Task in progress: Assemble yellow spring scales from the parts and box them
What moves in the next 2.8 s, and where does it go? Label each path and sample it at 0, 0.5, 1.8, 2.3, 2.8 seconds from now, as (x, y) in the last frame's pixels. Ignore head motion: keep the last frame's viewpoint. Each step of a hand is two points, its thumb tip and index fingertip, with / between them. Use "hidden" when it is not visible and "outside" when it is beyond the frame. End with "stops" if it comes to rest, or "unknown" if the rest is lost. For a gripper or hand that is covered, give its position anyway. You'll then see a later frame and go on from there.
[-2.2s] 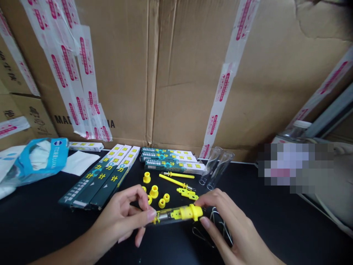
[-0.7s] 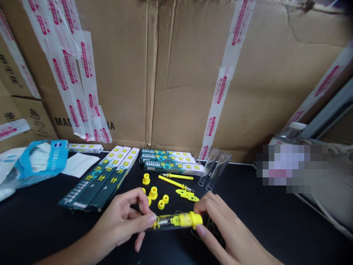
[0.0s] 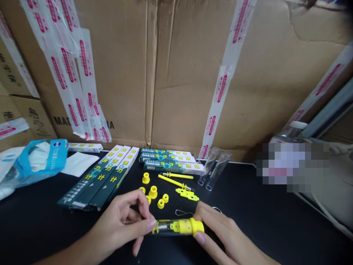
yellow spring scale with clear tube: (159, 227) (158, 224) (158, 221) (159, 219) (172, 206)
left hand: (157, 218)/(143, 218) (158, 215)/(143, 215) (157, 210)/(143, 213) (148, 200)/(157, 212) (151, 205)/(167, 206)
right hand: (197, 229)/(195, 237) (192, 228)/(197, 236) (192, 223)/(189, 204) (192, 209)/(185, 196) (211, 191)/(204, 181)

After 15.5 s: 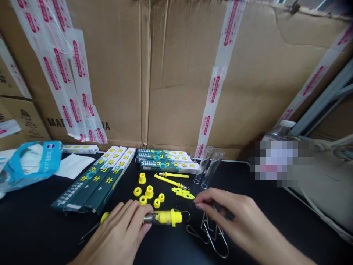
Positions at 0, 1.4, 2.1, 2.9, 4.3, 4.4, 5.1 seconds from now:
yellow spring scale with clear tube: (145, 218) (146, 224) (146, 225) (144, 225) (139, 227) stops
large metal wire handle loop: (217, 236) (216, 221) (208, 230) (193, 246) (183, 245) (187, 251) (182, 247)
left hand: (149, 222)/(154, 215) (157, 232)/(157, 219) (160, 233)/(158, 219) (156, 234)/(156, 222) (155, 235)/(158, 222) (155, 233)/(157, 223) (154, 231)/(157, 222)
right hand: (198, 208)/(195, 211) (230, 232)/(223, 237) unknown

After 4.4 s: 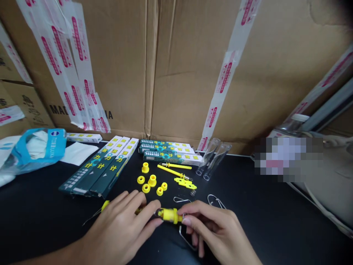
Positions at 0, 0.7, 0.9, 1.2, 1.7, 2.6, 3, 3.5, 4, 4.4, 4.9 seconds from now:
yellow spring scale with clear tube: (143, 212) (143, 212) (143, 211) (142, 211) (142, 215) (140, 216) (141, 216) (142, 217) (132, 223) (133, 228) (131, 229)
large metal wire handle loop: (189, 234) (184, 231) (183, 230) (183, 228) (184, 238) (178, 241) (178, 243) (179, 240) (180, 237) (181, 235) hidden
left hand: (159, 218)/(160, 208) (157, 215)/(160, 208) (157, 215)/(161, 207) (154, 213)/(160, 207) (162, 220)/(157, 215) (165, 226)/(152, 220) (169, 234)/(152, 221) (169, 229)/(160, 221) (165, 229)/(162, 220) (165, 235)/(166, 226) (163, 235)/(164, 225)
right hand: (180, 215)/(176, 219) (185, 219)/(175, 215) (182, 222)/(176, 214) (184, 220)/(177, 217) (192, 239)/(174, 223) (195, 243)/(174, 220) (184, 237)/(169, 221) (187, 240)/(167, 231) (178, 236)/(176, 250) (179, 226)/(189, 264) (181, 237)/(173, 236)

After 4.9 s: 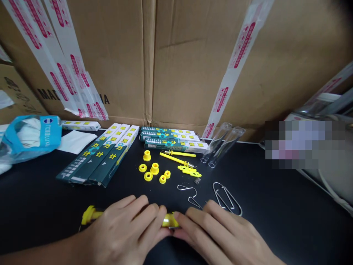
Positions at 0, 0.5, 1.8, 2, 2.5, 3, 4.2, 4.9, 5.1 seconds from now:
yellow spring scale with clear tube: (132, 218) (129, 223) (134, 217) (134, 216) (134, 219) (130, 221) (132, 218) (130, 225) (134, 221)
large metal wire handle loop: hidden hidden (180, 221) (181, 222) (184, 227) (187, 223) (187, 227) stops
left hand: (166, 224)/(167, 213) (163, 229)/(166, 218) (168, 227)/(166, 210) (165, 226)/(165, 207) (153, 217)/(164, 207) (154, 216)/(163, 205) (147, 212)/(160, 205) (156, 230)/(165, 212) (156, 227)/(164, 209)
right hand: (186, 228)/(176, 225) (193, 226)/(174, 210) (175, 229)/(167, 210) (172, 241)/(168, 208) (172, 234)/(170, 217) (174, 219)/(176, 215) (167, 238)/(166, 212) (171, 234)/(168, 214) (177, 239)/(170, 214)

